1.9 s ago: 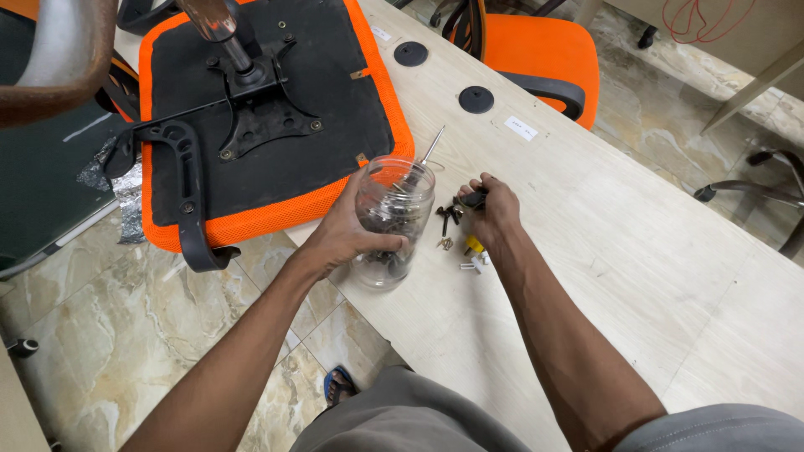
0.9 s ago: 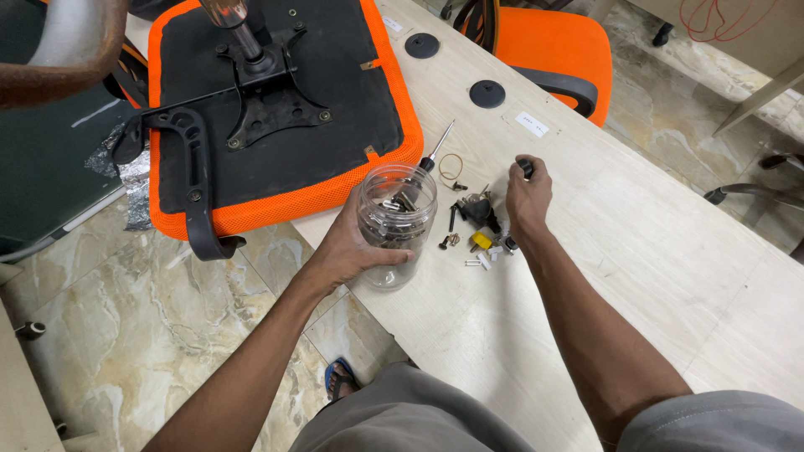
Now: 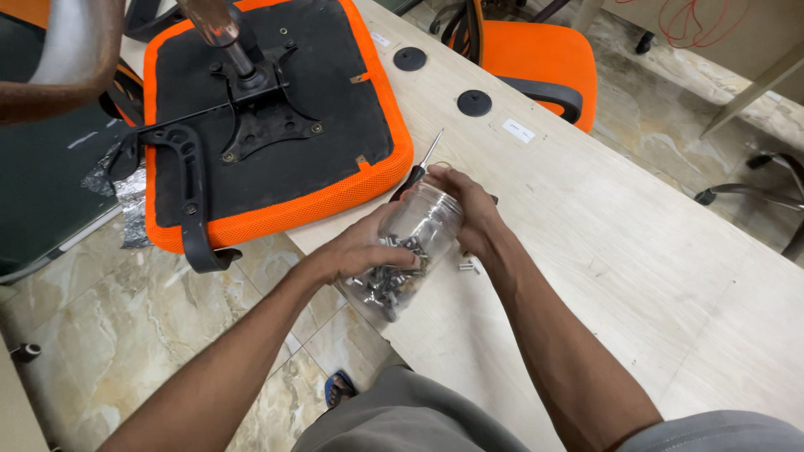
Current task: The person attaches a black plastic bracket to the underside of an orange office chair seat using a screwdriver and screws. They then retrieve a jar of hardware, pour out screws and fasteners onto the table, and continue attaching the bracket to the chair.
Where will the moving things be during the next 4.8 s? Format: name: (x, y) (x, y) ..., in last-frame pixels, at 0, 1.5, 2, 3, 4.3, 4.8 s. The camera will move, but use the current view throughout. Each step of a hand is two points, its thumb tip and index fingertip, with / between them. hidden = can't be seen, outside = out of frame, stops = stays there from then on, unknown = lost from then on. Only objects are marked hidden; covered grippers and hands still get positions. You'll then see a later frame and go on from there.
clear plastic jar of hardware: (402, 254) (401, 241) (377, 208) (374, 234) (369, 214) (369, 214)
handful of screws and fasteners: hidden (462, 185) (459, 185) (458, 213) stops
left hand: (414, 269)/(406, 204) (397, 274)/(388, 192) (391, 245)/(363, 174) (396, 279)/(352, 206) (409, 278)/(408, 276) (408, 275)/(412, 269)
right hand: (452, 171)/(430, 171) (470, 168)/(462, 162) (454, 183)/(455, 174) (435, 242)/(446, 214) (418, 278)/(421, 274) (457, 244)/(459, 225)

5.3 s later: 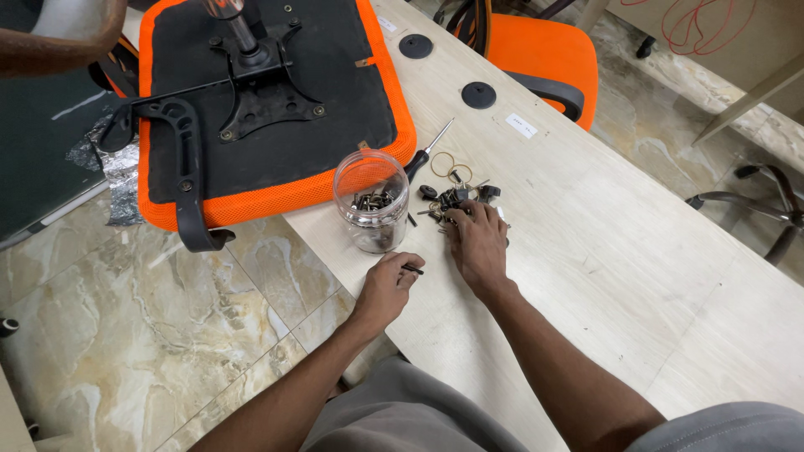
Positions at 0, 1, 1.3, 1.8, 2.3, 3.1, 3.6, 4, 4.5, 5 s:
dark metal bolt: (412, 269) hidden hidden hidden hidden hidden (442, 229) (450, 228) (433, 266) (394, 275)
left hand: (414, 275)/(420, 265) (449, 294)/(440, 245) (445, 298)/(439, 249) (441, 301)/(437, 253) (439, 302)/(436, 254) (436, 301)/(435, 255) (442, 228)/(443, 222) (442, 226)/(446, 225) (426, 266)/(431, 265) (392, 259)/(391, 268)
right hand: (447, 228)/(450, 215) (461, 215)/(465, 206) (461, 187)/(464, 183) (463, 197)/(465, 191) (456, 198)/(456, 189) (464, 199)/(466, 189) (447, 230)/(444, 226) (460, 230)/(455, 227) (468, 195)/(467, 194) (473, 180)/(473, 171)

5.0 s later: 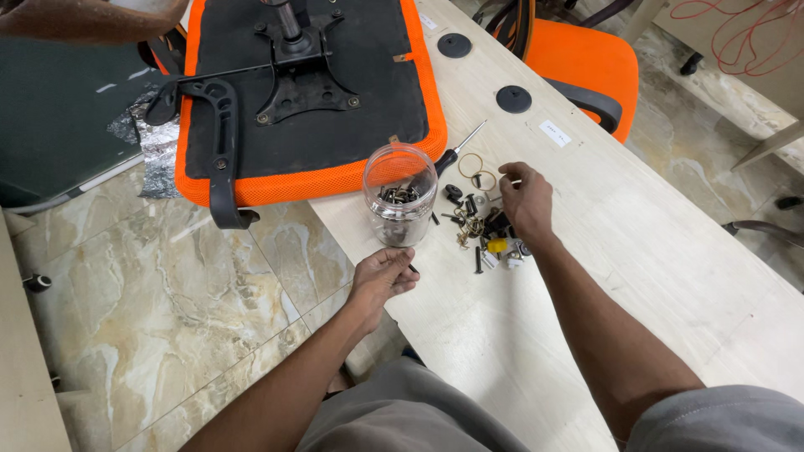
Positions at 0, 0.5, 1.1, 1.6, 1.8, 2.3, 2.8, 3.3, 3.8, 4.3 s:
clear plastic jar of hardware: (401, 196) (401, 196) (401, 196) (401, 196) (401, 196) (401, 196) (401, 196) (396, 196) (459, 204) (485, 204)
dark metal bolt: (412, 269) (402, 271) (391, 275) (375, 223) (368, 202) (351, 150) hidden hidden hidden hidden
left hand: (412, 253)/(410, 262) (423, 263)/(416, 266) (381, 259)/(392, 263) (244, 207)/(238, 226) (264, 202)/(252, 214) (333, 117)/(350, 143) (336, 186)/(341, 193) (405, 256)/(366, 199) (455, 255)/(425, 202) (446, 243)/(434, 208)
right hand: (501, 180)/(501, 171) (482, 206)/(480, 198) (479, 211)/(476, 200) (483, 210)/(484, 198) (484, 213)/(482, 201) (488, 202)/(486, 195) (485, 209)/(493, 202) (471, 221)/(475, 226) (450, 278)/(444, 275) (459, 269)/(449, 264)

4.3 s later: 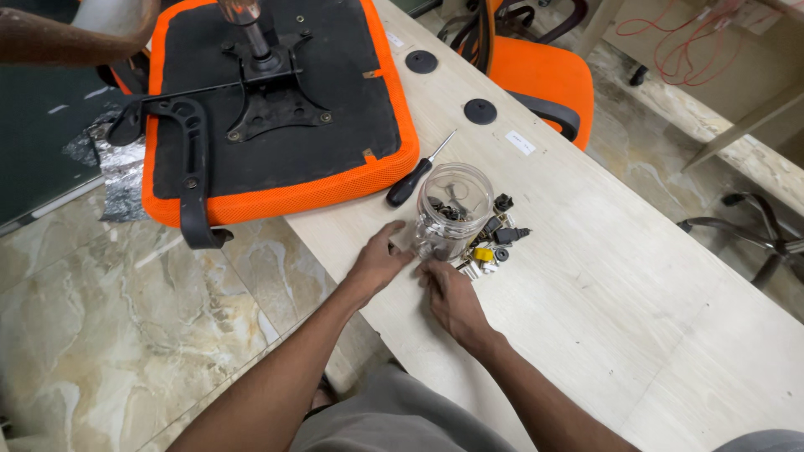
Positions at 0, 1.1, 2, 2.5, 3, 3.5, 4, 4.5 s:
orange office chair with black underside and chrome base: (276, 97) (251, 97) (258, 103) (266, 106) (273, 102) (260, 97) stops
black plastic armrest bracket: (193, 147) (169, 145) (170, 150) (178, 155) (201, 150) (205, 150) (197, 150) (196, 140)
dark metal bolt: hidden hidden hidden hidden (112, 227) (58, 151) hidden hidden
left hand: (416, 253)/(403, 220) (227, 206)/(200, 168) (228, 235)/(177, 201) (230, 239)/(186, 204) (145, 215)/(154, 210) (103, 145)/(109, 148) (159, 130)/(157, 111) (167, 131)/(175, 109)
right hand: (430, 278)/(420, 274) (370, 186)/(377, 145) (401, 159)/(422, 153) (393, 153)/(429, 149) (219, 171)/(241, 155) (162, 137)/(181, 137) (134, 137)/(154, 138) (182, 141)/(191, 122)

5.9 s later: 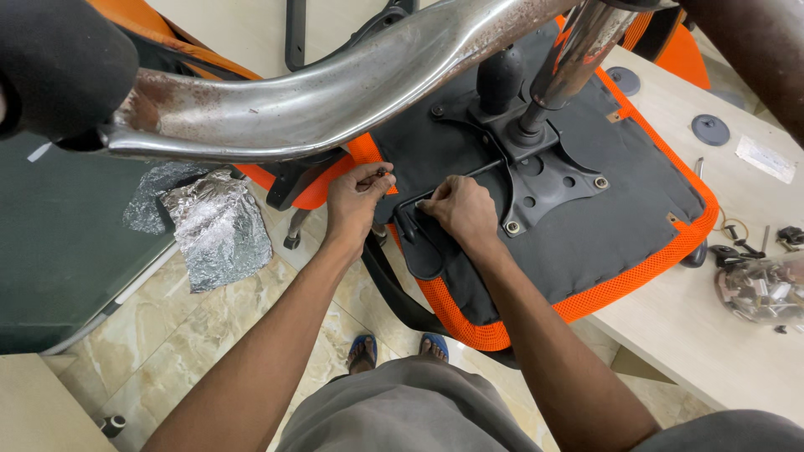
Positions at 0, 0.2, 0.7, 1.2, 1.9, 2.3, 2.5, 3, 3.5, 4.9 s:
thin black hex key: (372, 178) (370, 177) (423, 185) (436, 188) (428, 192) (426, 191) (422, 194) (419, 195) (416, 196) (430, 195)
left hand: (395, 179)/(393, 168) (393, 178)/(391, 167) (424, 189)/(419, 163) (402, 194)/(399, 184) (404, 197)/(401, 192) (403, 196)/(400, 191) (403, 196)/(401, 192) (402, 195)/(400, 192) (402, 197)/(399, 193) (394, 197)/(397, 193)
right hand: (423, 207)/(440, 206) (431, 196)/(434, 197) (424, 204)/(425, 167) (441, 191)/(442, 179) (432, 192)/(434, 182) (431, 194)/(433, 184) (424, 198)/(427, 187) (416, 206)/(412, 193) (420, 201)/(424, 193) (437, 195)/(438, 186)

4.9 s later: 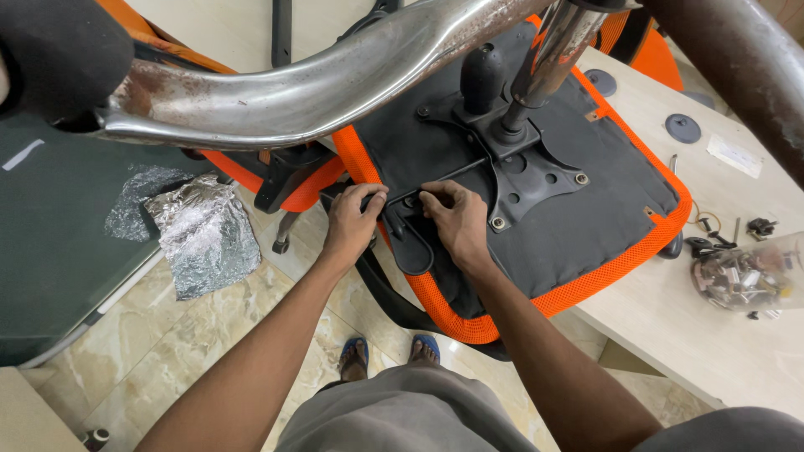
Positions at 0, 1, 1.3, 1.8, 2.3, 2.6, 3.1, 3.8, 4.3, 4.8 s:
black plastic armrest bracket: (432, 232) (440, 227) (441, 225) (435, 233) (421, 249) (429, 237) (422, 240) stops
thin black hex key: (417, 195) (437, 185) (450, 183) (417, 192) (412, 192) (410, 193) (399, 193) (399, 197) (399, 200) hidden
left hand: (382, 196)/(385, 192) (382, 195)/(385, 190) (402, 199)/(399, 191) (401, 208)/(399, 202) (389, 204)/(392, 196) (390, 204)/(394, 201) (389, 203)/(393, 199) (388, 201)/(392, 199) (388, 201)/(391, 200) (403, 202)/(400, 188)
right hand: (424, 195)/(425, 186) (447, 182)/(444, 177) (463, 176)/(454, 174) (425, 191)/(427, 182) (403, 206)/(395, 197) (419, 197)/(420, 186) (406, 195)/(406, 188) (399, 190)/(423, 196) (407, 196)/(411, 191) (411, 193)/(414, 187)

